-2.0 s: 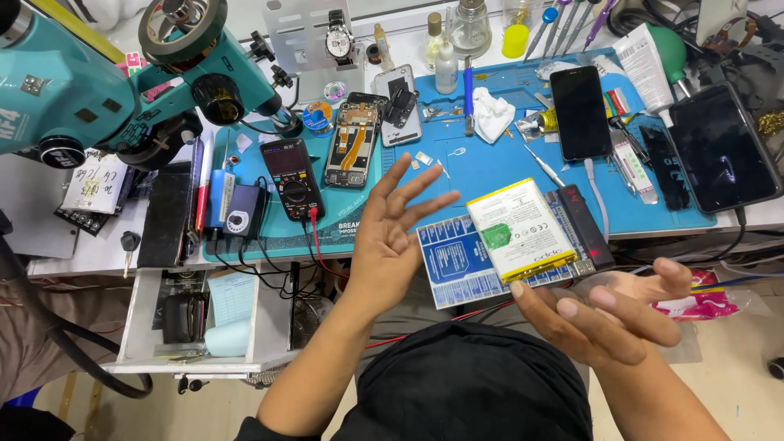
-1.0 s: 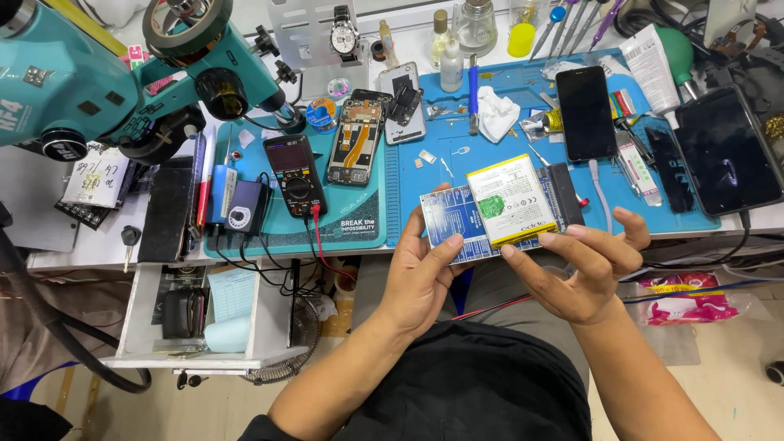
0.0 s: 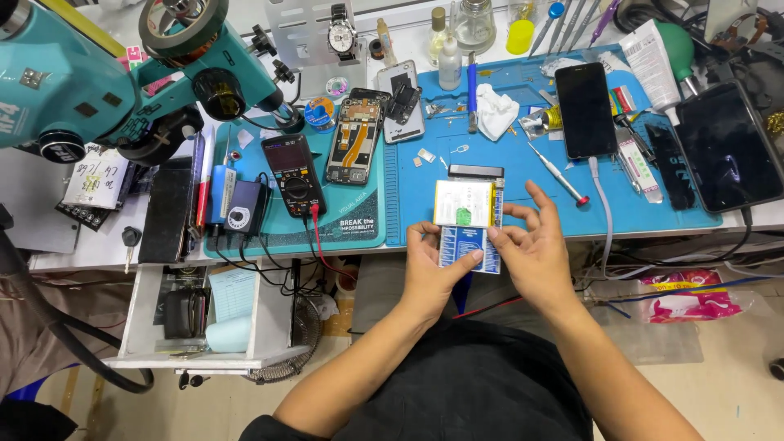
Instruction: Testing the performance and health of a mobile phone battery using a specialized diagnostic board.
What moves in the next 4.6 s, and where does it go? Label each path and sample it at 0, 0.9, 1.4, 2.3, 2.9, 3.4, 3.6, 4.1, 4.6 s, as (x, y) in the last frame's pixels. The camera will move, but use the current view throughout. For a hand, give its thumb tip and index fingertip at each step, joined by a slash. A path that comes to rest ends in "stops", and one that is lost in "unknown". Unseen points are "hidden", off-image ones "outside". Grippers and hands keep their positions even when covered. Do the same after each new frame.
silver phone battery with yellow edges: (464, 203) (461, 232) (444, 236) (471, 227) (479, 227) (488, 229) (494, 234) (491, 243) (501, 240)
blue battery diagnostic board: (472, 223) (511, 199) stops
left hand: (480, 253)/(436, 230) (445, 240)/(442, 244) (453, 247)/(427, 255) (457, 231)/(466, 212) (461, 220)/(465, 279) (500, 259)/(470, 181) (504, 255)/(492, 199) (508, 266)/(493, 208) (492, 252)/(501, 216)
right hand: (493, 234)/(534, 184) (512, 209)/(500, 198) (492, 215)/(490, 205) (499, 211)/(502, 207) (510, 202)/(512, 181) (511, 206)/(529, 176) (506, 219)/(525, 191) (506, 226)/(523, 203) (528, 210)/(521, 214)

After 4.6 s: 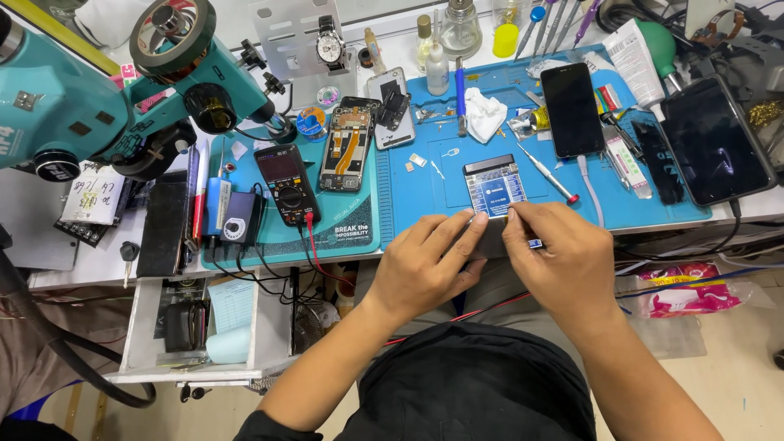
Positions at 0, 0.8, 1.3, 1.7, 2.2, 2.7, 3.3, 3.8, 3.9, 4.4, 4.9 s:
left hand: (482, 252)/(488, 216) (488, 261)/(478, 213) (488, 254)/(476, 197) (491, 266)/(493, 206) (490, 276)/(498, 214) (489, 276)/(499, 217) (492, 282)/(505, 221) (483, 280)/(506, 221) (482, 279)/(507, 221) (481, 271)/(502, 219) (485, 241)/(464, 207)
right hand: (515, 209)/(508, 213) (539, 192)/(538, 193) (517, 203)/(499, 183) (530, 220)/(509, 187) (534, 222)/(513, 184) (539, 222)/(512, 182) (538, 222)/(515, 182) (530, 221)/(514, 182) (529, 221)/(513, 182) (529, 215)/(520, 178) (534, 206)/(532, 176)

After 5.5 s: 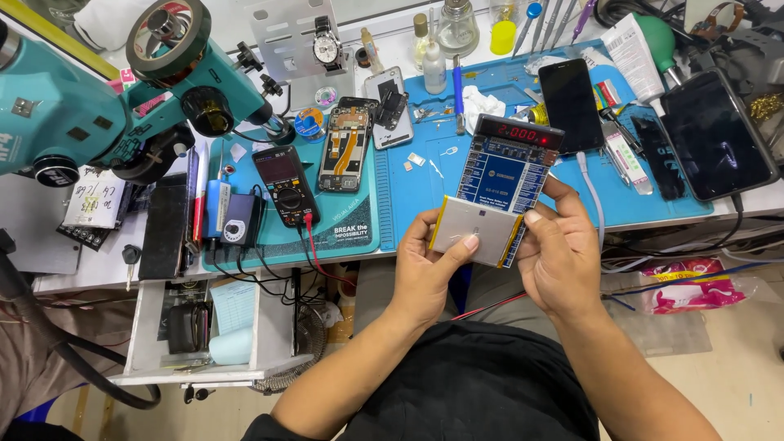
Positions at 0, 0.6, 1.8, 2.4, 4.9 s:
silver phone battery with yellow edges: (477, 232) (465, 218) (475, 189) stops
blue battery diagnostic board: (500, 190) (504, 202) (507, 210) stops
left hand: (476, 239)/(458, 217) (466, 224)/(462, 199) (470, 190)/(461, 135) (522, 218)/(524, 183) (511, 250)/(535, 249)
right hand: (530, 215)/(532, 179) (520, 231)/(520, 217) (537, 255)/(520, 265) (698, 281)/(702, 269) (753, 281)/(708, 307)

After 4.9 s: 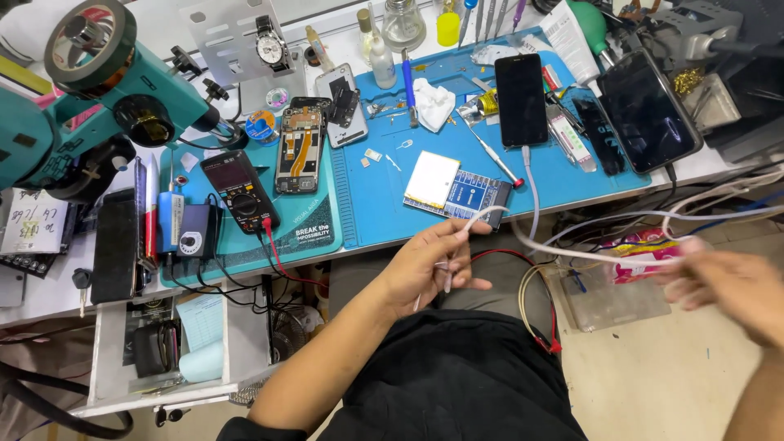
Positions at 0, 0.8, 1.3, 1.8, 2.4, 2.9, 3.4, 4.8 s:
white USB cable with strap: (576, 254) (600, 287) (544, 242) (538, 244) (525, 241) (567, 122) stops
left hand: (468, 234)/(491, 231) (519, 297)/(516, 292) (476, 238)/(479, 222) (483, 228)/(488, 217) (482, 222)/(488, 218) (419, 230)/(413, 209) (430, 207)/(440, 190) (427, 207)/(447, 189)
right hand: (695, 244)/(660, 273) (496, 320)/(506, 258) (549, 233)/(543, 225) (525, 234)/(517, 227) (520, 228)/(510, 225) (498, 245)/(487, 216) (467, 245)/(451, 214) (465, 244)/(450, 215)

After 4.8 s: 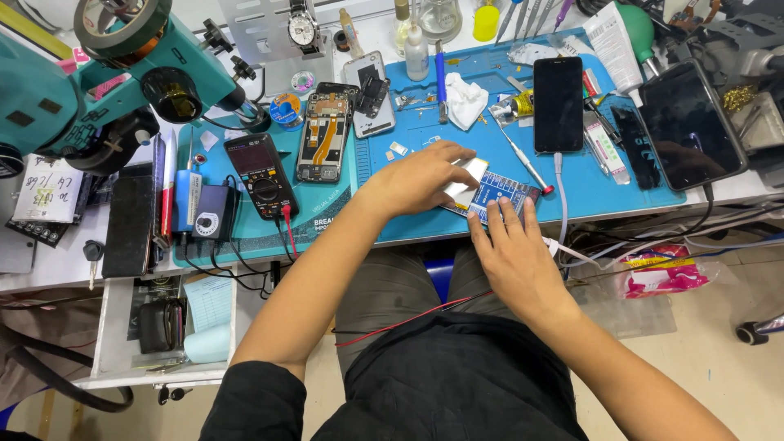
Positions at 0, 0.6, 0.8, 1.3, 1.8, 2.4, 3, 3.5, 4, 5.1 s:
silver phone battery with yellow edges: (466, 183) (466, 185) (466, 186) (464, 196) (469, 219) (471, 225) (472, 221) (473, 219) (475, 220) (482, 222)
blue battery diagnostic board: (492, 196) (489, 198) (490, 196) (498, 196) (497, 188) (505, 196) (507, 180) (511, 178) (513, 179) (517, 181)
left hand: (450, 206)/(472, 190) (449, 206)/(487, 157) (447, 202)/(485, 159) (467, 226)/(482, 178) (494, 229)/(447, 176) (488, 224)/(450, 204) (484, 209)/(455, 197) (486, 208)/(459, 194) (489, 209)/(463, 193) (498, 216)/(471, 198)
right hand: (485, 247)/(473, 217) (474, 279)/(466, 271) (481, 266)/(475, 254) (533, 226)/(521, 226) (509, 227)/(522, 188) (518, 225)/(534, 181) (521, 216)/(537, 168) (527, 218)/(544, 167) (529, 223)/(544, 167) (535, 224)/(548, 169)

